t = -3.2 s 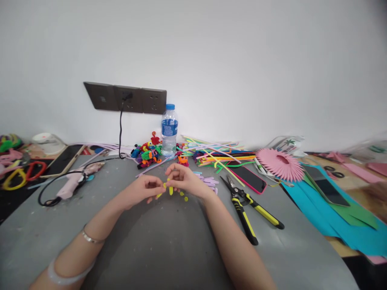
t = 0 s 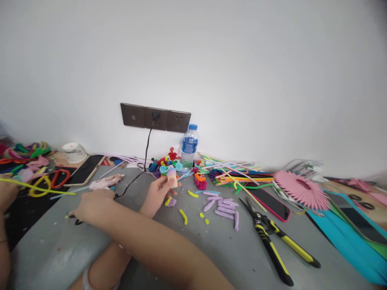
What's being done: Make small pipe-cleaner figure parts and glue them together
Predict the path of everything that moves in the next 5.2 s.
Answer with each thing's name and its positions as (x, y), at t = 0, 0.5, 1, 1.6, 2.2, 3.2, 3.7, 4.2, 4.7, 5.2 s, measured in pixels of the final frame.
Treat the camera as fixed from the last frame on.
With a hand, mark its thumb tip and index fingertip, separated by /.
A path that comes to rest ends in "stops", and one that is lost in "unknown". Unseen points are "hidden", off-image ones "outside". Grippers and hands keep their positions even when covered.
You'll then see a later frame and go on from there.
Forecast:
pink hot glue gun: (100, 186) (109, 167) (192, 175) (196, 187) (197, 186) (200, 186) (201, 186) (202, 186) (204, 187) (122, 163)
left hand: (176, 178)/(177, 180) (179, 180)/(177, 180) (176, 178)/(176, 173) (175, 178)/(172, 172) (174, 178)/(173, 172) (175, 178)/(172, 172) (174, 178)/(172, 172) (174, 178)/(172, 172) (171, 176)/(170, 171) (179, 180)/(177, 179)
right hand: (70, 211)/(79, 208) (108, 186)/(110, 170) (186, 189)/(176, 178) (192, 193)/(184, 196) (193, 193)/(183, 195) (195, 194)/(186, 197) (195, 193)/(186, 198) (195, 193)/(187, 199) (198, 194)/(191, 198) (109, 181)/(121, 170)

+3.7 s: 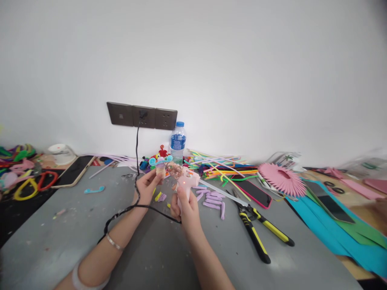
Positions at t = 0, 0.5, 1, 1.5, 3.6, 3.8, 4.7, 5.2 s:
pink hot glue gun: (186, 180) (186, 180) (188, 180) (109, 161) (87, 195) stops
pipe-cleaner figure with blue ears: (160, 168) (160, 168) (158, 167) (165, 171) hidden hidden (165, 171) (167, 173)
short yellow pipe-cleaner piece: (182, 189) (182, 189) (182, 189) (182, 189) (182, 189) (182, 189) (179, 180) (177, 173)
left hand: (162, 174)/(161, 169) (162, 174)/(161, 169) (159, 172)/(159, 169) (166, 176)/(166, 175) unknown
right hand: (180, 186)/(173, 192) (179, 186)/(174, 193) (181, 186)/(177, 191) (96, 179)/(108, 169) (118, 171)/(118, 164) (141, 218)/(137, 220) (183, 182)/(180, 181) (180, 178)/(179, 178)

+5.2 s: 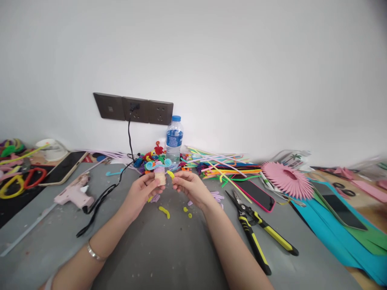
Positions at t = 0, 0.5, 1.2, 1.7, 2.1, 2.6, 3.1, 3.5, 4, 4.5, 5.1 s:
pipe-cleaner figure with blue ears: (160, 173) (163, 177) (165, 179) (166, 181) (165, 180) (156, 176) (173, 168) (171, 170) (165, 174) (166, 175) (173, 170)
short yellow pipe-cleaner piece: (171, 174) (171, 173) (171, 174) (171, 175) (170, 174) (161, 170) (159, 171) (158, 172) (156, 174) (155, 174) (163, 171)
left hand: (162, 180)/(162, 176) (165, 183)/(165, 179) (167, 186)/(166, 180) (168, 187)/(164, 184) (168, 186)/(163, 184) (163, 184)/(158, 178) (165, 185)/(167, 183) (160, 180)/(159, 180) (159, 179)/(156, 176) (156, 177)/(154, 176) (158, 177)/(155, 184)

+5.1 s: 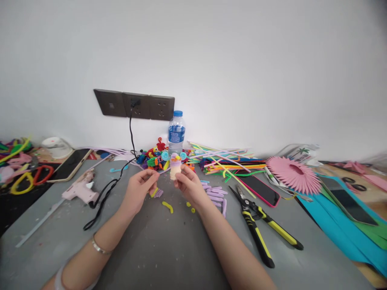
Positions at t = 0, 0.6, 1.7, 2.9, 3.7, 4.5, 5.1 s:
pipe-cleaner figure with blue ears: (175, 166) (180, 166) (188, 163) (183, 164) (179, 167) (173, 176) (173, 187)
short yellow pipe-cleaner piece: (165, 167) (158, 170) (149, 170) (139, 177) hidden hidden (141, 179)
left hand: (160, 173)/(157, 180) (161, 173)/(154, 183) (147, 174)/(145, 178) (136, 182)/(130, 189) (143, 174)/(134, 179) stops
right hand: (175, 175)/(177, 172) (180, 172)/(178, 172) (187, 168)/(185, 166) (181, 170)/(181, 170) (177, 174)/(174, 173) (171, 184)/(178, 180) (176, 185)/(183, 187)

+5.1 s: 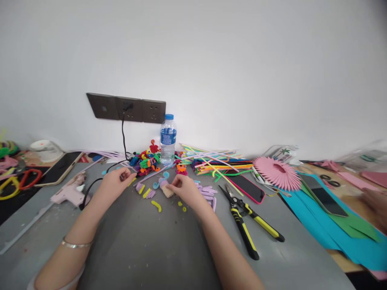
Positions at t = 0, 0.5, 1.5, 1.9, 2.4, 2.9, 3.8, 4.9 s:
pink hot glue gun: (69, 193) (69, 193) (69, 193) (69, 193) (69, 193) (59, 197) (155, 151) (180, 193)
short yellow pipe-cleaner piece: (134, 180) (131, 183) (126, 188) hidden hidden hidden hidden hidden
short lilac pipe-cleaner piece: hidden (192, 184) (165, 186) (159, 183) (159, 183) (157, 181) hidden (152, 176)
left hand: (136, 174)/(125, 181) (138, 172)/(128, 180) (165, 190)/(165, 184) (158, 185)/(158, 180) (158, 185)/(157, 183) (155, 180)/(154, 181) (148, 170)/(150, 166) (153, 179)/(153, 180)
right hand: (168, 186)/(174, 187) (193, 167)/(197, 175) (168, 194)/(171, 190) (162, 190)/(167, 186) (163, 188)/(166, 186) (46, 203)/(57, 190) (138, 164)/(135, 168) (174, 204)/(164, 205)

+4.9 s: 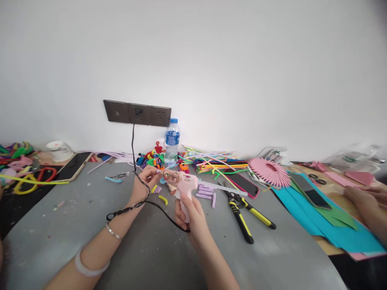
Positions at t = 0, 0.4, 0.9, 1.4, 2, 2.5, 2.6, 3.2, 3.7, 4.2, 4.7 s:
pink hot glue gun: (185, 186) (186, 186) (188, 186) (191, 185) (195, 184) (129, 167) (103, 160) (95, 184) stops
short lilac pipe-cleaner piece: (160, 172) (160, 172) (159, 171) (160, 170) (162, 172) (168, 178) (170, 180) (170, 181) (169, 180) stops
right hand: (182, 192)/(172, 195) (183, 191)/(174, 195) (185, 190)/(176, 197) (189, 191)/(179, 197) (191, 192)/(183, 196) unknown

